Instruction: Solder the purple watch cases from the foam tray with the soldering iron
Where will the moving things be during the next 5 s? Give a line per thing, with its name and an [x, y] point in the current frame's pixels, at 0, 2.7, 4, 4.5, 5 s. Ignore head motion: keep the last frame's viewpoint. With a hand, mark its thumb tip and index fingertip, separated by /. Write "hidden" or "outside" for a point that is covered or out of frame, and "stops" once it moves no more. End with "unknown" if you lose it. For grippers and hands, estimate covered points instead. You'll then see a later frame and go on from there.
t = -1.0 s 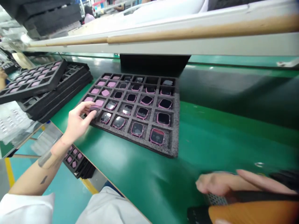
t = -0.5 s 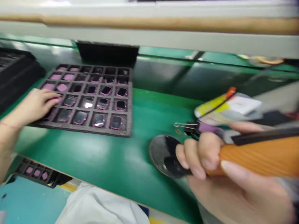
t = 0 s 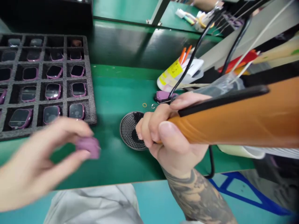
orange-handled electric tool: [220, 121] [163, 129] hidden [151, 145] [166, 130]
right hand: [158, 120]/[177, 107] [149, 128]/[166, 116] unknown

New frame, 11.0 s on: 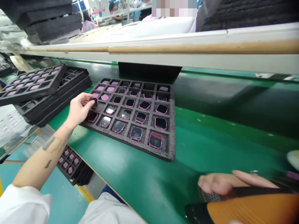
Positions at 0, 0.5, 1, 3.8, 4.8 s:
purple watch case: [94, 103] [119, 114] hidden hidden hidden
purple watch case: [105, 97] [125, 124] [173, 188] outside [194, 218]

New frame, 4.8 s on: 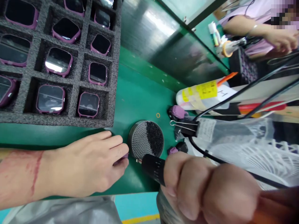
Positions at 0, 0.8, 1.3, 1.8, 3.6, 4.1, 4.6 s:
orange-handled electric tool: hidden hidden [271, 187] [259, 176] hidden hidden hidden
purple watch case: [122, 158] [123, 160] [117, 167] [119, 158] [123, 160] [121, 161] [119, 162]
left hand: [117, 165]/[119, 162] [119, 165]/[112, 167] [108, 176]/[111, 178] [118, 164]/[126, 164] [119, 165]/[111, 170] [119, 165]/[109, 169] [129, 172]/[126, 167]

